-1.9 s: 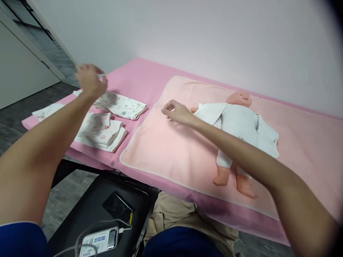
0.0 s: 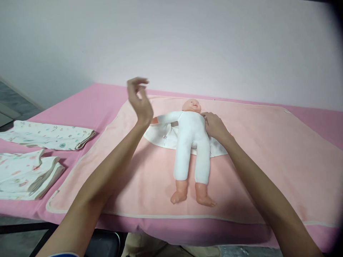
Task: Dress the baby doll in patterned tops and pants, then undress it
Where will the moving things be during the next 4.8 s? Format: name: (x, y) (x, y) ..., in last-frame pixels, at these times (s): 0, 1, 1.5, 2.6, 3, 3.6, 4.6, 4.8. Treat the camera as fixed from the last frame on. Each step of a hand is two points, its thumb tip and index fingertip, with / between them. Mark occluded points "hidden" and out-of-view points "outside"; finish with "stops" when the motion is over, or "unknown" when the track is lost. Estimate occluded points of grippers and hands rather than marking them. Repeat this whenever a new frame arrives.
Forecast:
baby doll with white cloth body: (192, 131) (184, 133) (186, 131) (309, 139) (292, 139) stops
white baby top with green pattern: (209, 141) (212, 140) (212, 140) (212, 140) (212, 140) (193, 137) (181, 143) (189, 142)
left hand: (149, 93)/(152, 88) (196, 115)/(198, 108) (186, 117)/(185, 111) (272, 124)/(258, 122) (255, 134)/(251, 126) (156, 135)/(146, 135) (162, 148)/(163, 145) (169, 123)/(166, 118)
right hand: (206, 122)/(200, 115) (215, 131)/(217, 126) (221, 127)/(217, 118) (326, 118)/(337, 126) unknown

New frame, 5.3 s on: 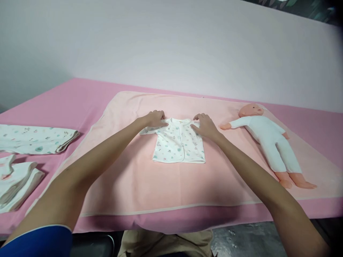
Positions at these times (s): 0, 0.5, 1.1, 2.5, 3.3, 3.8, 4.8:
white baby top with green pattern: (178, 141) (186, 132) (243, 113) hidden hidden hidden hidden
left hand: (167, 125)/(162, 121) (176, 99)/(169, 102) unknown
right hand: (191, 126)/(193, 123) (201, 103)/(205, 112) (302, 34)/(310, 50) unknown

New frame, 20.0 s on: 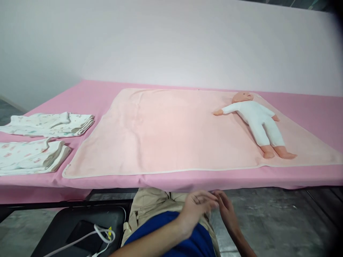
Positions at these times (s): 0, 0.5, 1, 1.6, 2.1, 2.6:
left hand: (220, 204)/(215, 201) (184, 193)/(181, 187) (179, 190)/(178, 185) (172, 189)/(170, 183) (167, 187)/(182, 187) (177, 197)/(184, 201)

